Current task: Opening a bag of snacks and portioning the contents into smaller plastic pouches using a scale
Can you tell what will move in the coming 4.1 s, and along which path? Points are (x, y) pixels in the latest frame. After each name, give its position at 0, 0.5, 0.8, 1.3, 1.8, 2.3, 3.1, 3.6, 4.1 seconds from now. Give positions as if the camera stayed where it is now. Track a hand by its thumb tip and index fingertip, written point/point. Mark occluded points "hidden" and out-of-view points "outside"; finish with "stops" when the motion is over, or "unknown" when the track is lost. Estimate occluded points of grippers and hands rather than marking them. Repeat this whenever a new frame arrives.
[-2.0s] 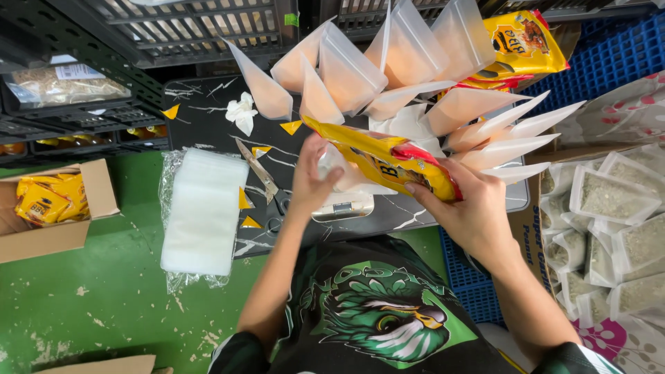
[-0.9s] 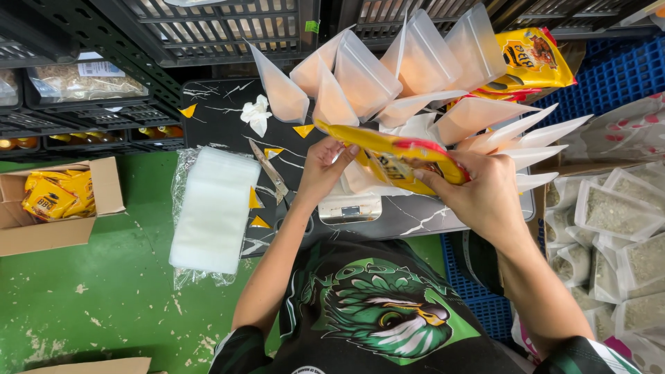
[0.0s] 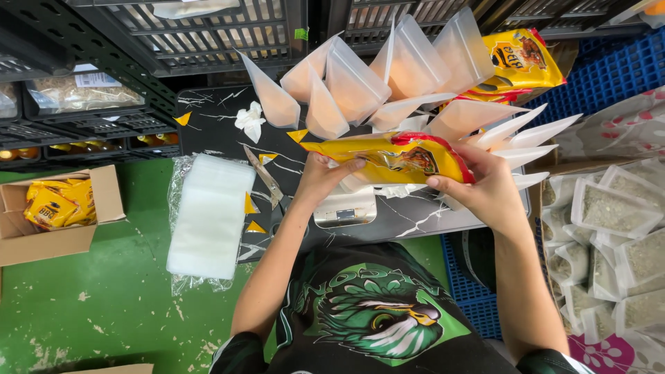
yellow BBQ seasoning bag: (391, 159) (384, 148) (383, 149) (376, 147) (382, 141) (377, 141) (369, 145) (377, 141) (370, 142)
left hand: (371, 165)/(362, 146) (365, 159)/(357, 142) (370, 157)/(362, 138) (365, 154)/(358, 140) (370, 152)/(365, 143) (367, 153)/(363, 143) (358, 157)/(353, 133) (369, 150)/(357, 129) (374, 163)/(364, 140)
right hand: (424, 182)/(435, 153) (431, 162)/(436, 159) (427, 156)/(436, 158) (418, 153)/(430, 157) (425, 147)/(438, 149) (414, 156)/(431, 157) (413, 157)/(417, 155) (409, 142)/(421, 132) (398, 144)/(419, 133)

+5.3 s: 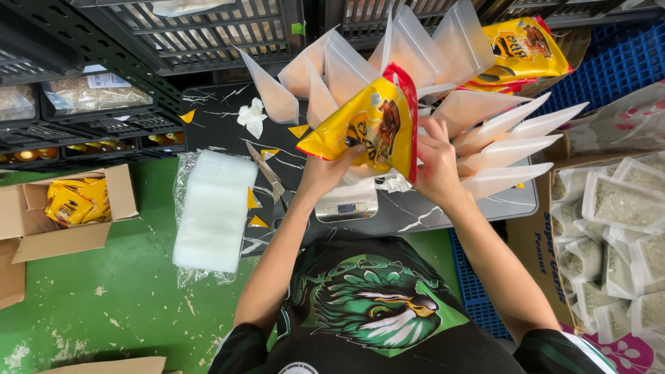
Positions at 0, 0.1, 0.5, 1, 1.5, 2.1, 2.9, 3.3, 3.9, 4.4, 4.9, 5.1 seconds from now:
yellow BBQ seasoning bag: (369, 127) (372, 120) (377, 124) (378, 130) (375, 133) (380, 131) (387, 133) (391, 133) (396, 123) (391, 130) (391, 133) (385, 140)
left hand: (368, 149)/(357, 130) (366, 148)/(354, 130) (372, 157)/(356, 134) (369, 163)/(355, 142) (366, 158)/(356, 131) (355, 143)/(352, 132) (385, 155)/(371, 139) (386, 150)/(378, 142) (359, 163)/(349, 137) (366, 152)/(355, 135) (365, 152)/(357, 141) (359, 155)/(350, 136)
right hand: (390, 149)/(401, 155) (396, 141)/(412, 146) (388, 152)/(401, 151) (380, 158)/(389, 150) (401, 153)/(416, 127) (407, 147)/(408, 155) (384, 154)/(404, 158) (396, 144)/(401, 155) (433, 132)/(433, 138) (401, 156)/(417, 141) (396, 152)/(411, 138) (397, 169)/(411, 133)

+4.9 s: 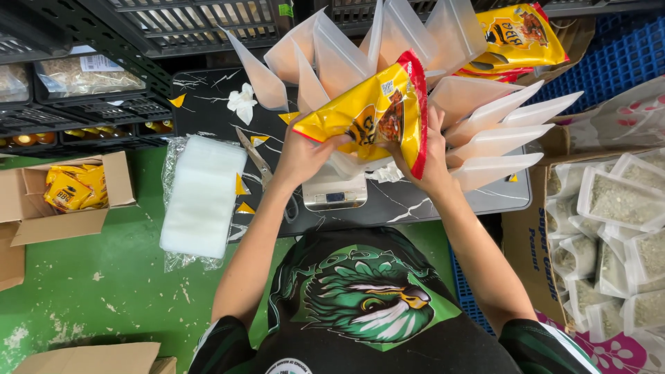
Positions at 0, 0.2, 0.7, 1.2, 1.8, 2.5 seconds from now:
yellow BBQ seasoning bag: (374, 117) (368, 124) (377, 82) (438, 74) (602, 17) (521, 36)
left hand: (349, 137)/(341, 125) (342, 140)/(334, 121) (344, 112)/(347, 94) (319, 112)/(314, 106) (278, 107)/(287, 116) (275, 175)/(271, 178)
right hand: (380, 138)/(396, 124) (380, 154)/(394, 118) (430, 96)/(428, 92) (500, 75)/(486, 82) (664, 20)/(651, 36) (636, 41)/(633, 49)

